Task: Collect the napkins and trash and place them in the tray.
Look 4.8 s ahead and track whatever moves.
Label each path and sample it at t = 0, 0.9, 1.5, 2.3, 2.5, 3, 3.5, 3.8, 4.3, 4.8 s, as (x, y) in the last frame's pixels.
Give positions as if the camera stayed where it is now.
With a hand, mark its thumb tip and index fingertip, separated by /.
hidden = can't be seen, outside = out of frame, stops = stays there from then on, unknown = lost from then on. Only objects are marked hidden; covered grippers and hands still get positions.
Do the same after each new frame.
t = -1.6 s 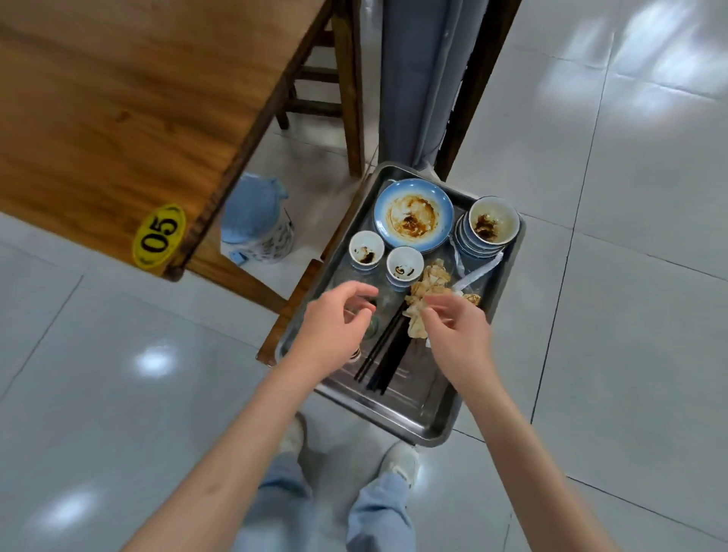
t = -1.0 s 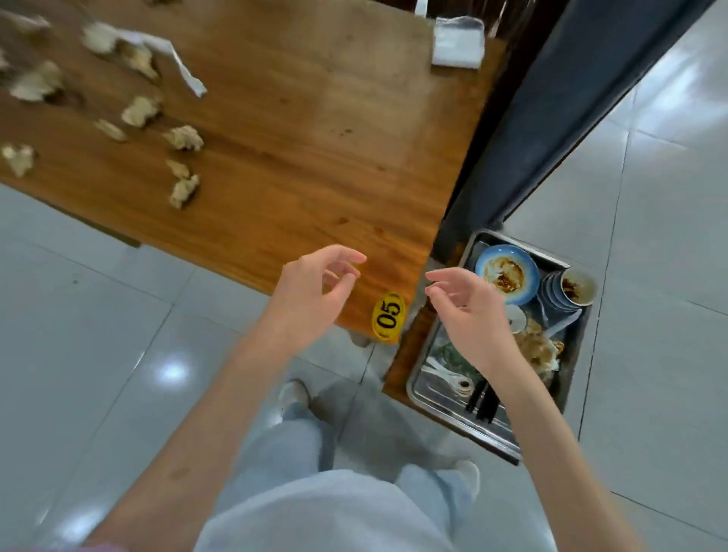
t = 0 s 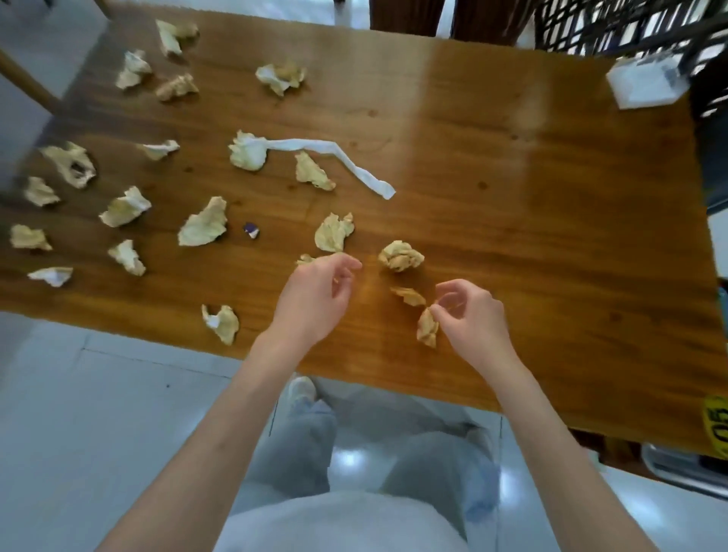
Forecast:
long white paper wrapper: (332, 148) (332, 148) (332, 148) (332, 148) (325, 148) (312, 158) (271, 167) (250, 205) (248, 208) (245, 215)
crumpled stained napkin: (427, 328) (405, 296) hidden hidden hidden hidden hidden hidden hidden hidden
small brown napkin scrap: (409, 296) (392, 295) hidden hidden hidden hidden hidden hidden hidden hidden
crumpled stained napkin: (333, 231) (333, 231) (337, 229) (258, 156) (254, 152) (262, 160) (224, 184) (216, 217) (219, 237) (198, 234)
crumpled stained napkin: (313, 172) (313, 172) (313, 172) (311, 171) (310, 171) (312, 177) (280, 189) (260, 232) (256, 230) (252, 238)
large stained napkin: (204, 223) (204, 223) (204, 223) (204, 223) (204, 223) (204, 223) (204, 223) (204, 223) (195, 256) (174, 256)
left hand: (346, 277)/(360, 262) (309, 260)/(322, 240) (336, 247)/(336, 230) (261, 166)/(256, 137) (248, 160)/(251, 130) (250, 170)/(252, 143) (223, 195)/(222, 174) (214, 229)/(210, 204) (211, 243)/(207, 225) (194, 244)/(188, 229)
right hand: (427, 302)/(433, 282) (392, 300)/(399, 277) (390, 256)/(404, 235) (320, 181)/(323, 161) (311, 171)/(324, 154) (302, 174)/(319, 161) (267, 188)/(274, 178) (243, 237)/(253, 220) (247, 228)/(253, 224) (239, 236)/(246, 238)

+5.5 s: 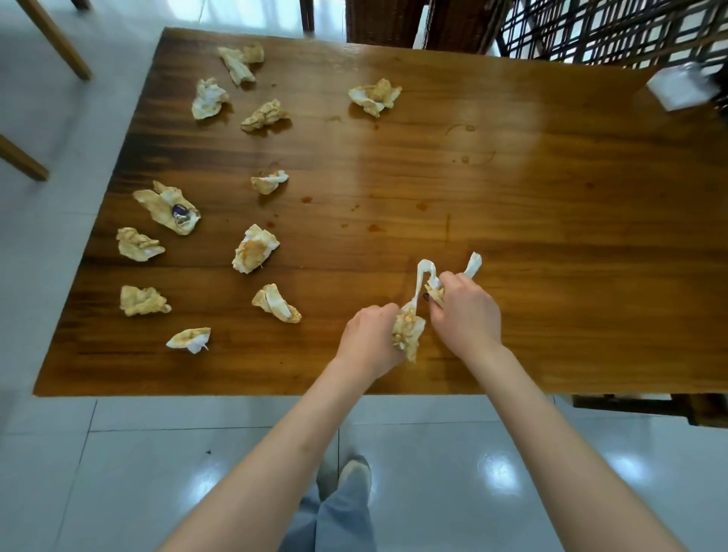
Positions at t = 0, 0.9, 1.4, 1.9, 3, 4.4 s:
long white paper wrapper: (429, 269) (402, 232) (392, 229) (349, 230) (294, 177) (236, 106)
crumpled stained napkin: (407, 328) (279, 298) (263, 250) (241, 251) (189, 227) (210, 111)
crumpled stained napkin: (435, 293) (422, 262) (412, 261) (363, 266) (303, 209) hidden
small purple wrapper: hidden hidden (400, 264) (353, 267) hidden hidden
left hand: (410, 347)/(399, 328) (290, 309)/(271, 288) (277, 265)/(230, 227) (250, 267)/(236, 249) (204, 248)/(192, 221) (229, 125)/(209, 99)
right hand: (430, 294)/(436, 291) (412, 263)/(420, 264) (400, 260)/(409, 259) (355, 263)/(363, 268) (301, 207)/(308, 219) (269, 133)/(259, 111)

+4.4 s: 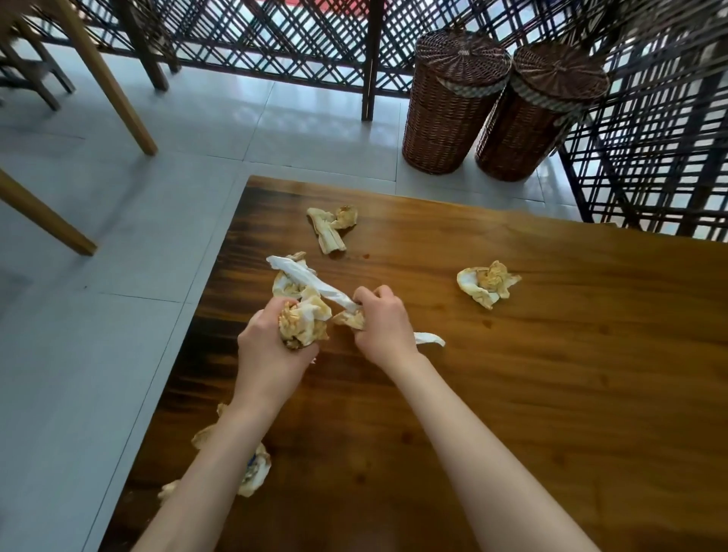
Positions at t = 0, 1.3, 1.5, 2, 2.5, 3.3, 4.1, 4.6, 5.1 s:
long white paper wrapper: (328, 291) (554, 325) (676, 413) outside outside hidden outside outside outside
crumpled stained napkin: (304, 320) (399, 358) (459, 418) outside outside outside outside outside outside
crumpled stained napkin: (488, 283) (514, 347) (571, 411) outside outside outside outside outside outside
left hand: (325, 338)/(305, 304) (403, 382)/(393, 347) (448, 444)/(450, 406) outside outside outside outside outside outside
right hand: (362, 324)/(353, 297) (518, 362)/(514, 331) (562, 425)/(576, 394) outside outside outside outside outside outside

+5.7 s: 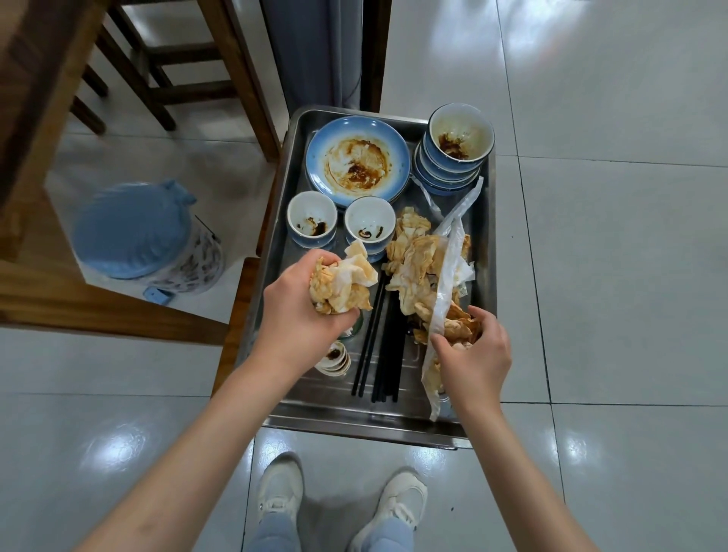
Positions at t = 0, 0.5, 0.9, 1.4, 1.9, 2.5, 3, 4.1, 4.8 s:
long white paper wrapper: (444, 298) (448, 284) (448, 284) (448, 284) (448, 284) (448, 284) (448, 284) hidden hidden
crumpled stained napkin: (342, 282) (344, 285) (389, 298) (414, 329) (423, 327) (435, 330) (435, 330) hidden hidden
crumpled stained napkin: (457, 327) (447, 347) (447, 347) (447, 347) (447, 347) (447, 347) (447, 347) hidden hidden
left hand: (365, 308)/(349, 272) (367, 312)/(352, 275) (406, 327)/(394, 293) (416, 351)/(404, 319) (418, 352)/(406, 275) (387, 351)/(423, 273) (391, 354)/(417, 287) unknown
right hand: (433, 328)/(467, 303) (472, 338)/(471, 329) (484, 323)/(480, 318) (520, 317)/(513, 310) (491, 313)/(486, 307) (492, 310)/(487, 303) (487, 308)/(480, 300) unknown

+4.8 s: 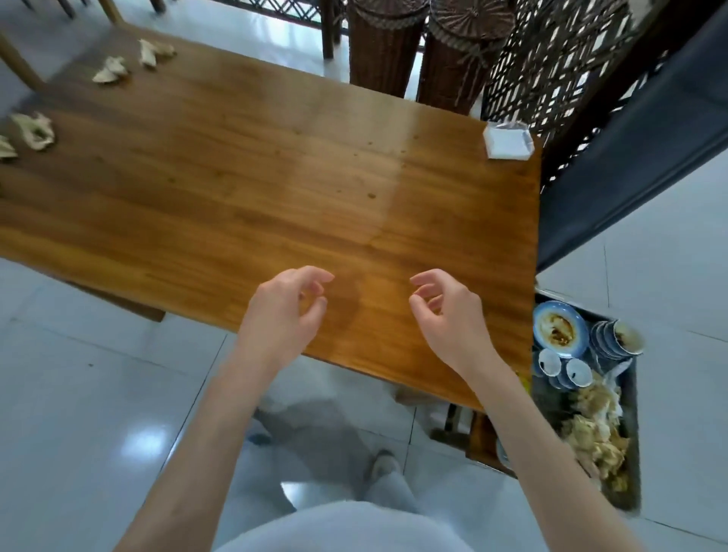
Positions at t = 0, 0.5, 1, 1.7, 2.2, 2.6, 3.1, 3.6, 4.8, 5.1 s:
crumpled stained napkin: hidden outside outside outside (8, 153) (11, 158) hidden hidden hidden hidden
crumpled stained napkin: (6, 148) (6, 148) (6, 148) (6, 148) outside outside hidden hidden hidden hidden
stained napkin with purple wrapper: (35, 130) (35, 130) (35, 130) (35, 130) (35, 130) (35, 130) (62, 148) (78, 133) (120, 75) (112, 72)
left hand: (324, 296)/(334, 275) (78, 215)/(91, 204) (6, 167)/(18, 157) outside/(5, 170) (10, 156)/(17, 149) (7, 159)/(20, 150) (47, 147)/(66, 129) (62, 128)/(76, 112) (112, 70)/(115, 54) (104, 66)/(107, 50)
right hand: (408, 293)/(408, 281) (222, 224)/(223, 214) (123, 170)/(123, 162) (31, 162)/(36, 155) (41, 167)/(45, 159) (42, 140)/(52, 133) (56, 122)/(65, 115) (86, 104)/(96, 100) (155, 65)/(166, 50) (144, 67)/(161, 44)

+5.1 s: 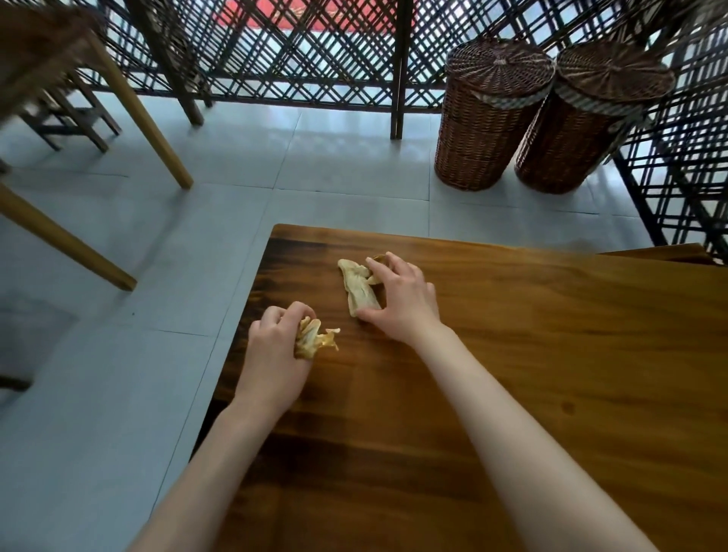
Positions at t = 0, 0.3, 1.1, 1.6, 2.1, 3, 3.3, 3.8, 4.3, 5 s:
stained napkin with purple wrapper: (314, 338) (300, 350) (344, 542) outside outside hidden hidden outside outside outside
folded stained napkin: (359, 286) (349, 279) (487, 508) outside outside hidden hidden outside outside outside
left hand: (311, 342)/(315, 314) (297, 354)/(301, 327) outside/(356, 512) outside outside unknown
right hand: (356, 308)/(369, 258) (363, 290)/(364, 282) (515, 532)/(505, 506) outside outside unknown

